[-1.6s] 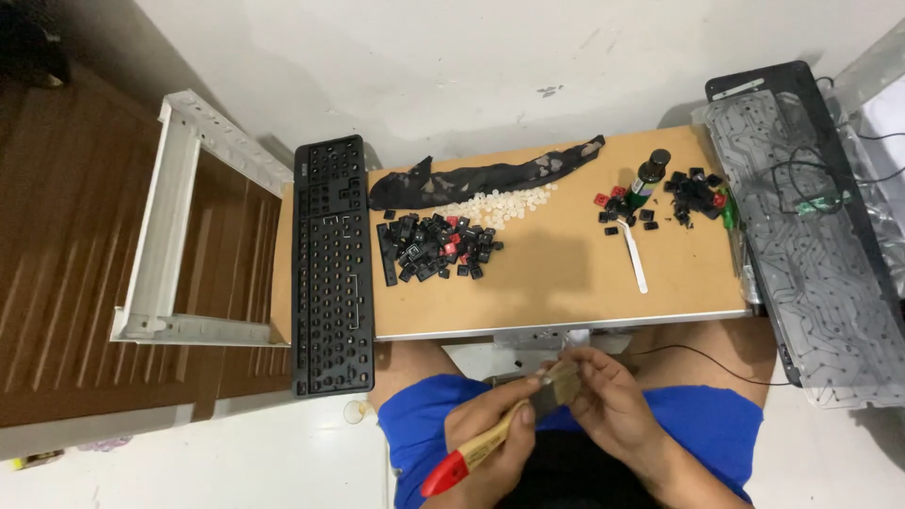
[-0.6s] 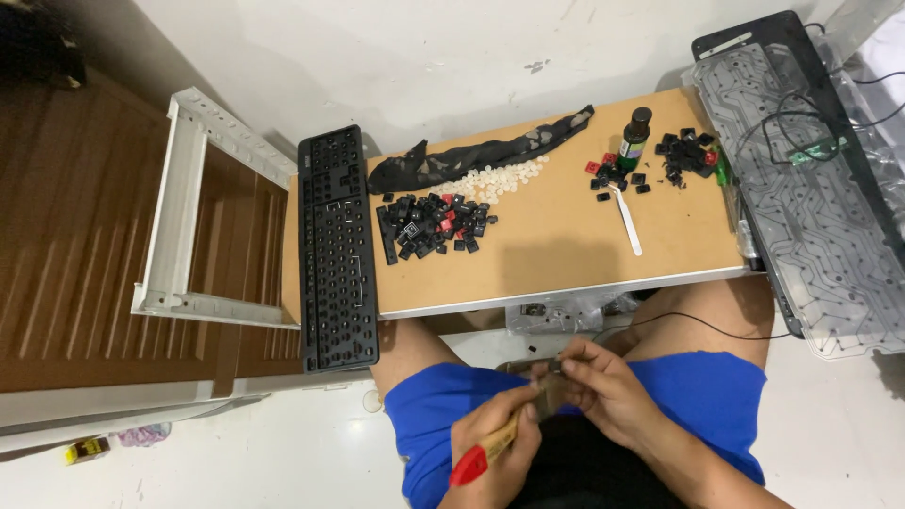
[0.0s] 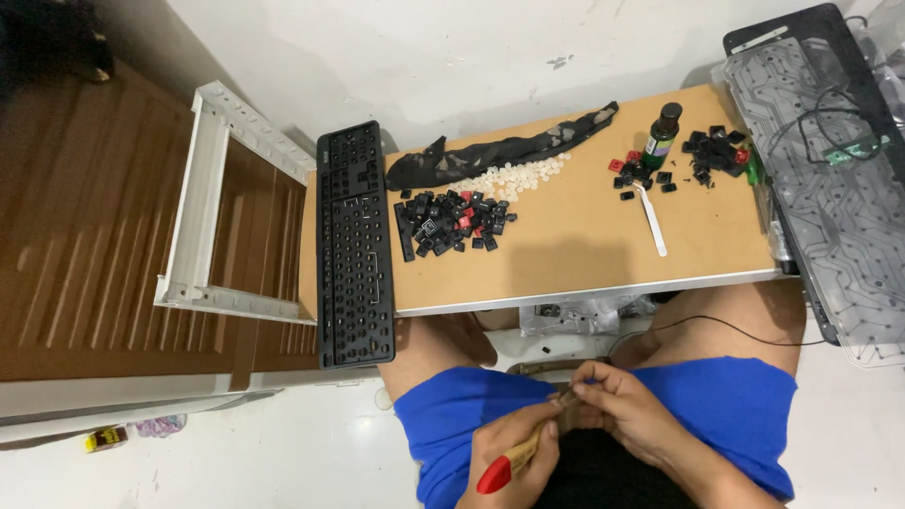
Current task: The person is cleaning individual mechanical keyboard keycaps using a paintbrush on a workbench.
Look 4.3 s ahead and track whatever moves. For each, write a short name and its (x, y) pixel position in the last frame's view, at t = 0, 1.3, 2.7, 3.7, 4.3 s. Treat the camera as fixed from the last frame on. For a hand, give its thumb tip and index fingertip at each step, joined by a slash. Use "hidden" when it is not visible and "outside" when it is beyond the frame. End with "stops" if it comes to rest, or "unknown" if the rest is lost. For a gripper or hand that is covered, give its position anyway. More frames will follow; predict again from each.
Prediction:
wooden paintbrush with red tip: (529, 445) (519, 365) (487, 372) (497, 364) (485, 364)
black keycap: (575, 386) hidden (471, 192) hidden hidden
left hand: (554, 425)/(560, 407) (544, 348)/(553, 334) (503, 357)/(513, 346) (512, 354)/(523, 349) (505, 350)/(510, 333)
right hand: (575, 387)/(575, 388) (579, 339)/(559, 332) (474, 197)/(469, 189) (711, 174)/(718, 164) (735, 170)/(750, 154)

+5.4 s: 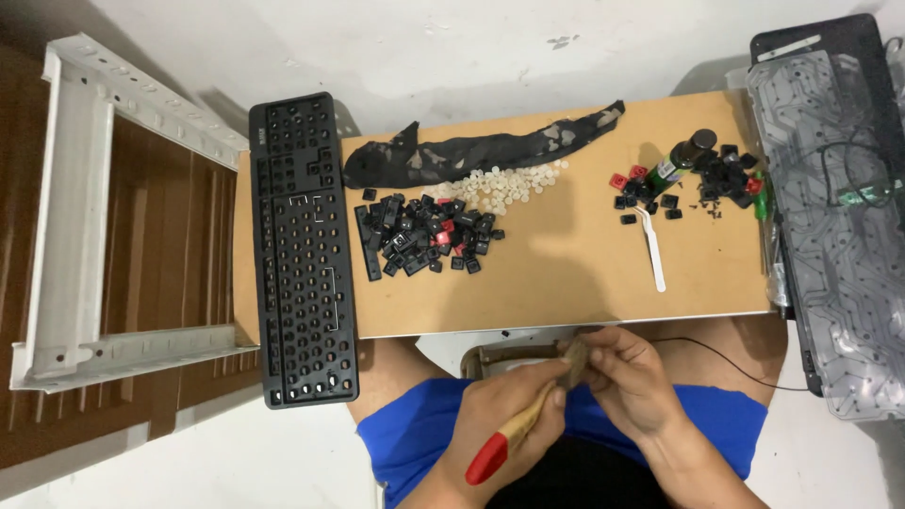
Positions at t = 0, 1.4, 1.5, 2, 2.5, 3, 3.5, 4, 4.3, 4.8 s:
wooden paintbrush with red tip: (529, 413) (489, 404) (481, 401) (486, 397) (496, 412) (485, 415) (472, 421) (470, 406) (473, 395) (473, 389)
black keycap: (590, 353) (569, 353) (572, 351) (565, 350) (565, 355) (569, 364) (532, 350) (432, 214) hidden hidden
left hand: (560, 393)/(568, 365) (523, 388)/(541, 386) (514, 381)/(531, 367) (518, 378)/(537, 370) (533, 392)/(546, 376) (518, 391)/(529, 366) (498, 411)/(505, 398) (486, 395)/(488, 374) (486, 386)/(487, 371) (492, 384)/(495, 365)
right hand: (592, 355)/(585, 343) (575, 359)/(577, 338) (578, 359)/(575, 329) (577, 356)/(572, 340) (574, 365)/(570, 347) (575, 368)/(568, 350) (542, 351)/(536, 344) (439, 222)/(429, 209) (565, 240)/(548, 230) (782, 196)/(770, 178)

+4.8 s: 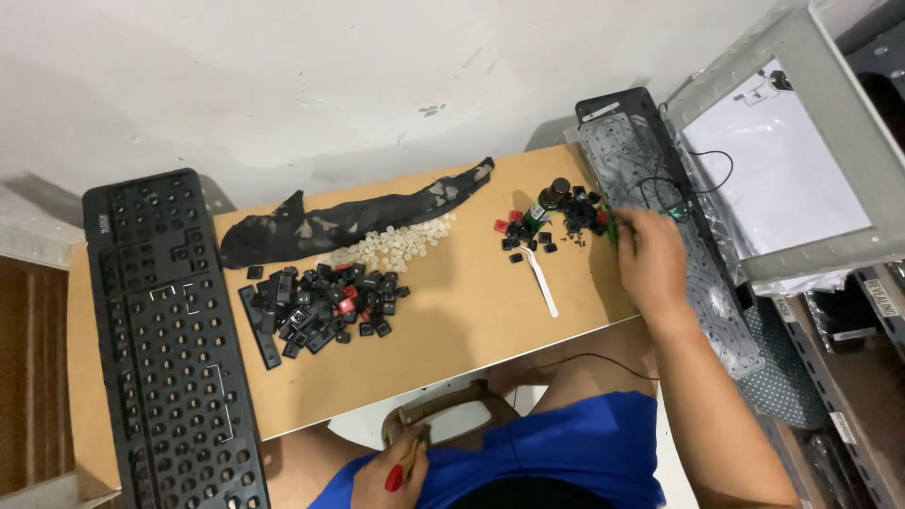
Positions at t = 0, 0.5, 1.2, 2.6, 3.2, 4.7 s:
wooden paintbrush with red tip: (404, 461) (404, 462) (408, 477) (444, 484) (445, 492) (431, 480)
black keycap: hidden (590, 202) (533, 343) (480, 400) (492, 402) hidden
left hand: (423, 449)/(423, 427) (421, 447)/(423, 429) (428, 460)/(427, 441) (465, 448)/(476, 433) (475, 456)/(468, 452) (452, 447)/(448, 428)
right hand: (626, 227)/(614, 213) (581, 203)/(597, 204) (528, 347)/(518, 324) (494, 404)/(474, 385) (507, 420)/(490, 384) (470, 442)/(455, 380)

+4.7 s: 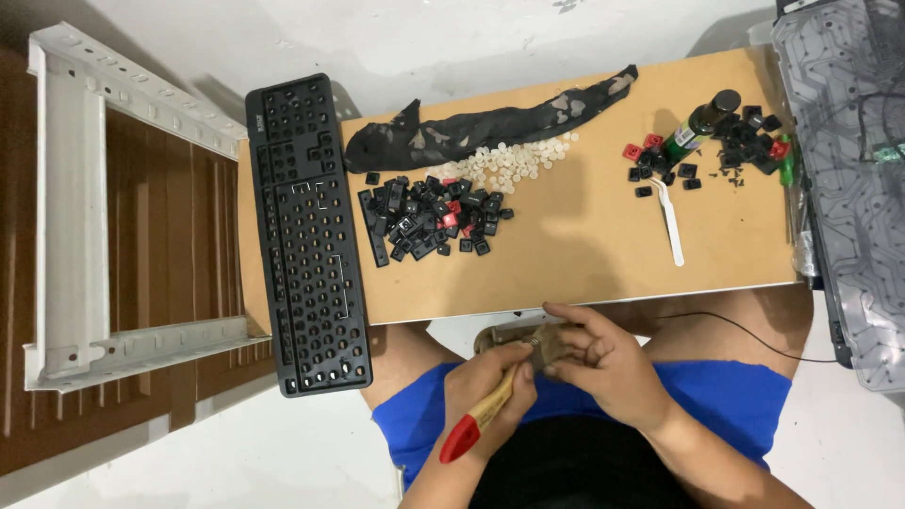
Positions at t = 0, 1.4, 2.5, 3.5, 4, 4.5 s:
wooden paintbrush with red tip: (502, 393) (436, 388) (475, 376) (483, 373) (473, 380) (511, 425)
black keycap: hidden hidden hidden hidden (668, 244) (557, 343)
left hand: (527, 369)/(526, 351) (455, 371)/(456, 368) (497, 367)/(494, 357) (499, 364)/(489, 369) (490, 370)/(479, 361) (538, 394)/(531, 368)
right hand: (549, 370)/(543, 308) (513, 306)/(496, 265) (755, 211)/(753, 186) (696, 163)/(692, 148) (677, 250)/(668, 227) (564, 344)/(551, 328)

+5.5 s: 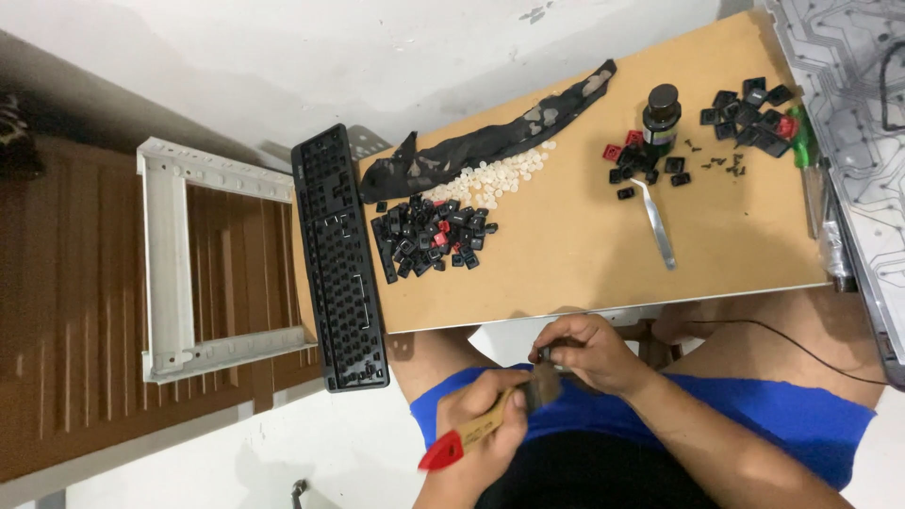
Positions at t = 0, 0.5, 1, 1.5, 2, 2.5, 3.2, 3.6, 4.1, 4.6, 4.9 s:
wooden paintbrush with red tip: (492, 418) (490, 404) (495, 402) (484, 404) (468, 394) (480, 400) (440, 421) (436, 418) (476, 390) stops
black keycap: (546, 355) (547, 355) (543, 358) (538, 361) (542, 357) (548, 363) (527, 356) (516, 353) hidden hidden hidden
left hand: (521, 393)/(528, 383) (512, 376)/(514, 361) (525, 379)/(533, 376) (517, 383)/(524, 377) (494, 373)/(499, 358) (510, 381)/(521, 377) (465, 401)/(476, 385) (453, 409)/(464, 410) (487, 382)/(493, 375) (492, 376)/(494, 371) (493, 375)/(495, 369)
right hand: (547, 355)/(538, 346) (548, 359)/(541, 345) (541, 366)/(541, 343) (546, 362)/(544, 355) (543, 367)/(538, 353) (544, 383)/(545, 365) (537, 384)/(541, 373) (523, 364)/(511, 350) (437, 227)/(422, 216) (435, 222)/(421, 207) (476, 225)/(458, 215)

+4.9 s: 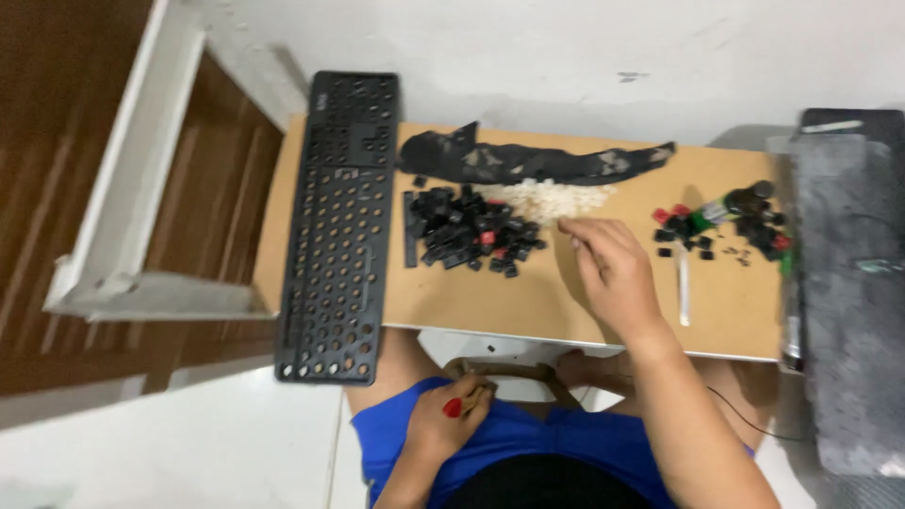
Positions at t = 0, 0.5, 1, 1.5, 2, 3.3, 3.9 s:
wooden paintbrush with red tip: (468, 400) (466, 398) (463, 399) (488, 426) (554, 391) (548, 389) (558, 403)
black keycap: hidden hidden (791, 233) (543, 408) (559, 345) (582, 351) (586, 361)
left hand: (490, 394)/(486, 388) (489, 392)/(487, 381) (484, 392)/(485, 384) (509, 409)/(518, 403) (581, 361)/(574, 342) (585, 368)/(570, 367) (596, 389)/(579, 389)
right hand: (578, 241)/(561, 225) (773, 242)/(778, 220) (791, 242)/(794, 227) (544, 416)/(540, 401) (566, 356)/(558, 336) (595, 379)/(590, 359) (588, 381)/(594, 359)

